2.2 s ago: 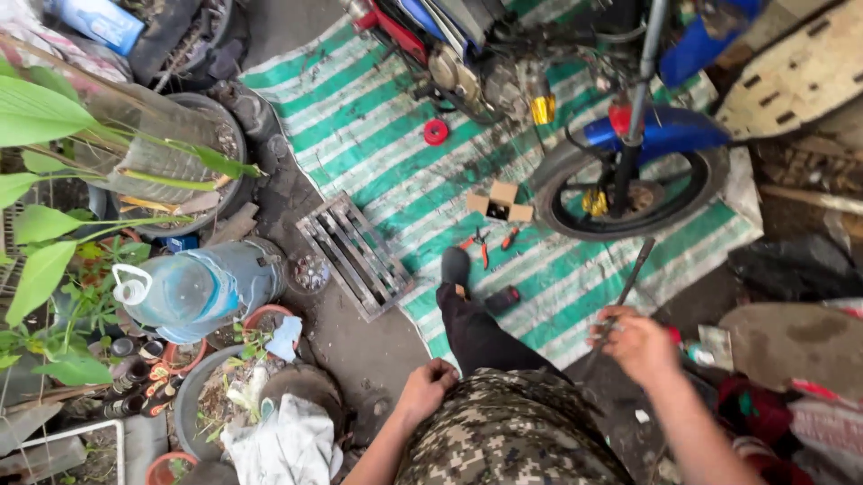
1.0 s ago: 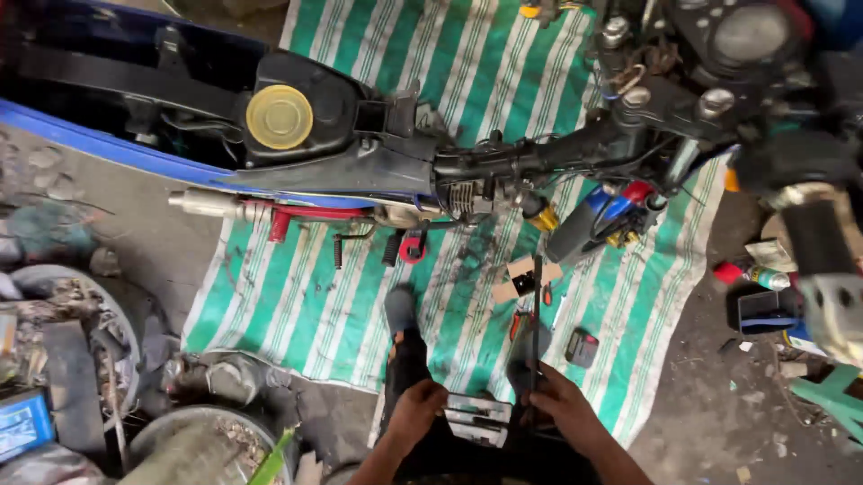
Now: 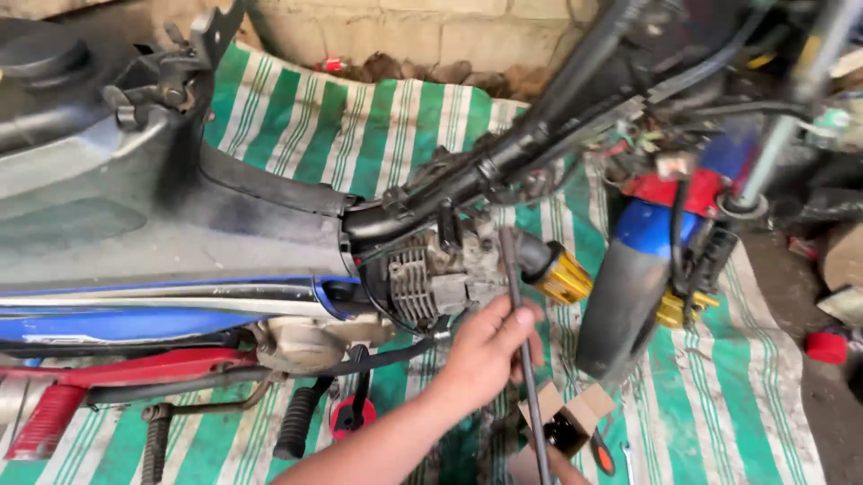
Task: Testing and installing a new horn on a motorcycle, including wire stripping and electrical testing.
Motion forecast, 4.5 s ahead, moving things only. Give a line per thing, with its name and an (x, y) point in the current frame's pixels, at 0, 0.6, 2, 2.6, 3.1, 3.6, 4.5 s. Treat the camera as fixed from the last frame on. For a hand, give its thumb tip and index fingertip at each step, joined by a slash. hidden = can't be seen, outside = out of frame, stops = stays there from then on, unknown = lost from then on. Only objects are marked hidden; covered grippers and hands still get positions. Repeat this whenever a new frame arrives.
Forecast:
thin-handled T socket wrench: (527, 366) (558, 342) (528, 410) (460, 391) (505, 409) (343, 454) hidden
left hand: (525, 311)/(538, 315) (544, 239)/(564, 241) (539, 401)/(524, 412) (477, 365)/(464, 375) (531, 393)/(511, 405) (355, 442)/(342, 465) outside/(390, 456)

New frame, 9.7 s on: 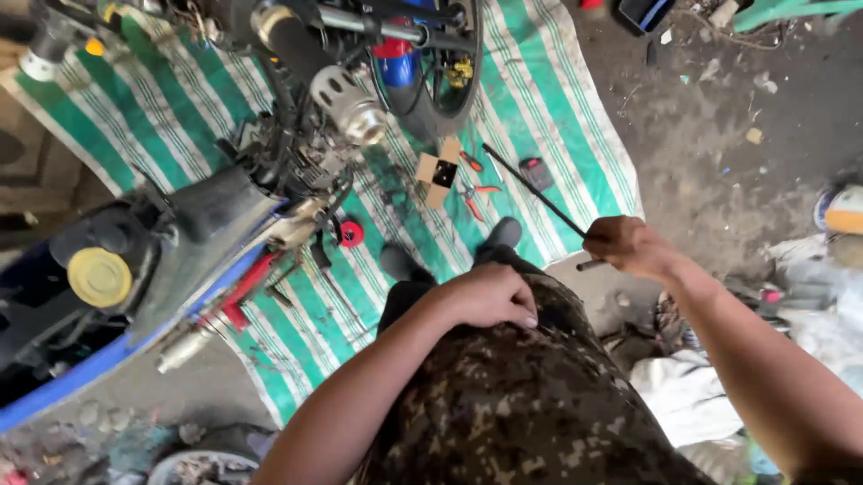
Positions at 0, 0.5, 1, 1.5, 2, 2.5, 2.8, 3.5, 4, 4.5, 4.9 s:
large black T socket wrench: (546, 202) (478, 201) (432, 205) (377, 192) (350, 186) (354, 188) (353, 190) (363, 244) (340, 241) stops
left hand: (536, 318)/(534, 314) (451, 326)/(465, 322) (444, 356)/(453, 331) (368, 289)/(377, 276) (334, 185)/(335, 191) (348, 176)/(346, 176) (348, 177)/(346, 176) (357, 239)/(362, 232) (338, 242)/(339, 232) (334, 250)/(340, 239) (336, 254)/(343, 245)
right hand: (594, 243)/(592, 244) (516, 255)/(523, 258) (471, 250)/(485, 253) (409, 237)/(423, 230) (375, 226)/(387, 224) stops

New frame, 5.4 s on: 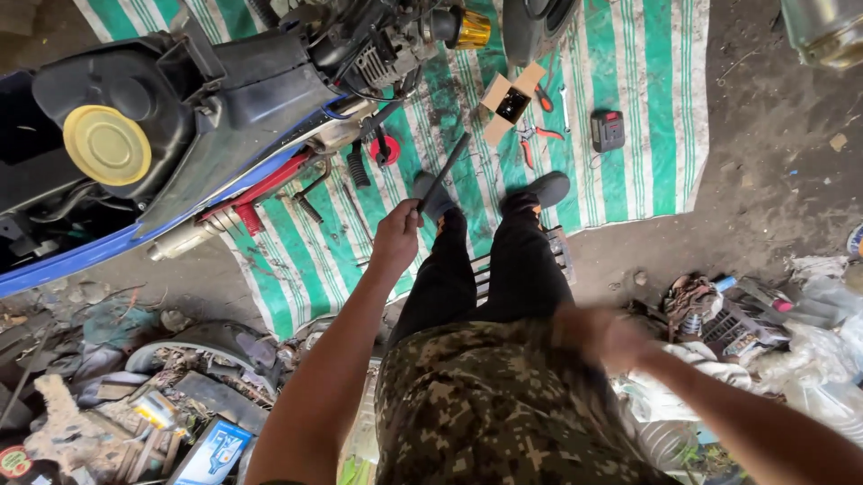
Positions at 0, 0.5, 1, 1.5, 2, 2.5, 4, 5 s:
large black T socket wrench: (422, 205) (412, 204) (416, 183) (419, 188) (459, 274) (462, 362) (485, 391) (480, 393)
left hand: (409, 210)/(420, 201) (407, 202)/(410, 191) (407, 174)/(403, 165) (414, 186)/(416, 178) (469, 329)/(440, 298) (503, 433)/(458, 403) (518, 461)/(489, 391) (525, 448)/(484, 401)
right hand: (553, 332)/(549, 325) (477, 244)/(480, 222) (437, 240)/(441, 226) (496, 287)/(494, 280) (546, 282)/(551, 277) outside (633, 430)/(641, 441) (655, 365)/(649, 383)

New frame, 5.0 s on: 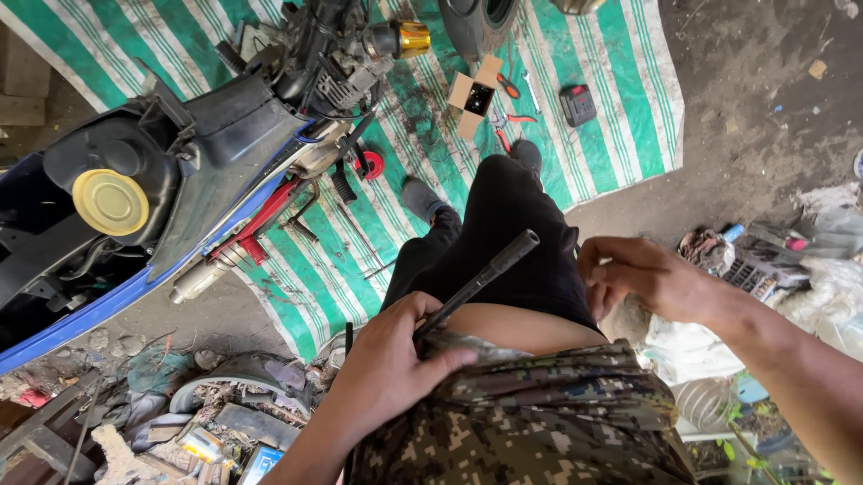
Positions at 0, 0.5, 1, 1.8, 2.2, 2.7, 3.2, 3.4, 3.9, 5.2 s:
large black T socket wrench: (431, 321) (361, 181) (367, 139) (366, 130) (362, 127) (361, 124) (355, 126) (351, 119) (345, 136) (385, 122)
left hand: (474, 358)/(439, 329) (370, 175)/(377, 185) (371, 131)/(384, 142) (358, 108)/(375, 117) (363, 110)/(371, 121) (384, 141)/(384, 152) (388, 171)/(395, 194) (382, 162)/(397, 190) (357, 135)/(364, 144) (381, 106)/(381, 107)
right hand: (597, 271)/(594, 288) (512, 233)/(512, 232) (369, 188)/(391, 166) (416, 177)/(417, 178) (390, 181)/(402, 178) (401, 195)/(421, 189) (405, 192)/(421, 192) (405, 192)/(421, 191) (400, 214)/(390, 203) (433, 170)/(407, 154)

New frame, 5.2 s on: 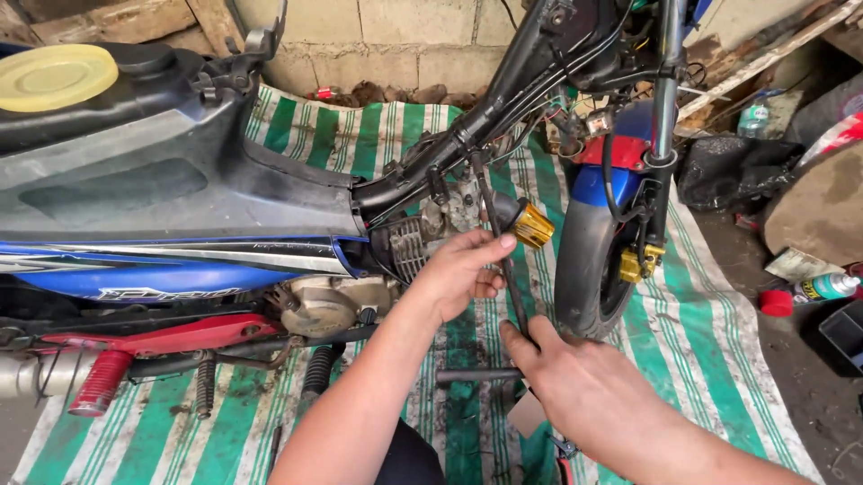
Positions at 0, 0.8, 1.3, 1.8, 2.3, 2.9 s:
large black T socket wrench: (504, 259) (527, 265) (523, 266) (529, 260) (517, 254) (529, 254)
left hand: (507, 241)/(500, 253) (521, 262)/(533, 262) (521, 255)/(521, 257) (523, 250)/(532, 238) (514, 239)/(520, 237) (524, 234)/(533, 231)
right hand: (545, 374)/(513, 319) (518, 413)/(553, 328) (610, 436)/(601, 330) (580, 283)/(535, 287) (535, 296)/(520, 295) (547, 284)/(529, 268)

